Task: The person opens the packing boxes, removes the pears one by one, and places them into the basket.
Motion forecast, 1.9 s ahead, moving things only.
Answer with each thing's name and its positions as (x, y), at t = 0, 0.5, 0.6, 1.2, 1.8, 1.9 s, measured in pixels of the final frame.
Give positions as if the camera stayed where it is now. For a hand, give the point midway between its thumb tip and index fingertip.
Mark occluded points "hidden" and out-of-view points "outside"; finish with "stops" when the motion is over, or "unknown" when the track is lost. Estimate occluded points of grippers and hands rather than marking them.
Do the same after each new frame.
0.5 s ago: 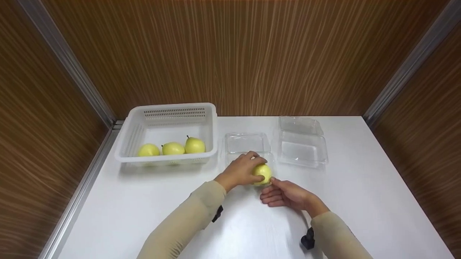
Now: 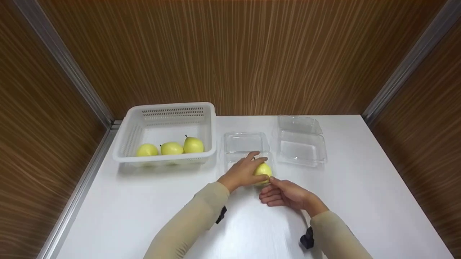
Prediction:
yellow pear: (262, 173) (263, 172) (263, 172) (259, 170) (245, 153) (240, 148)
left hand: (272, 166) (273, 165) (273, 166) (268, 165) (254, 149) (250, 144)

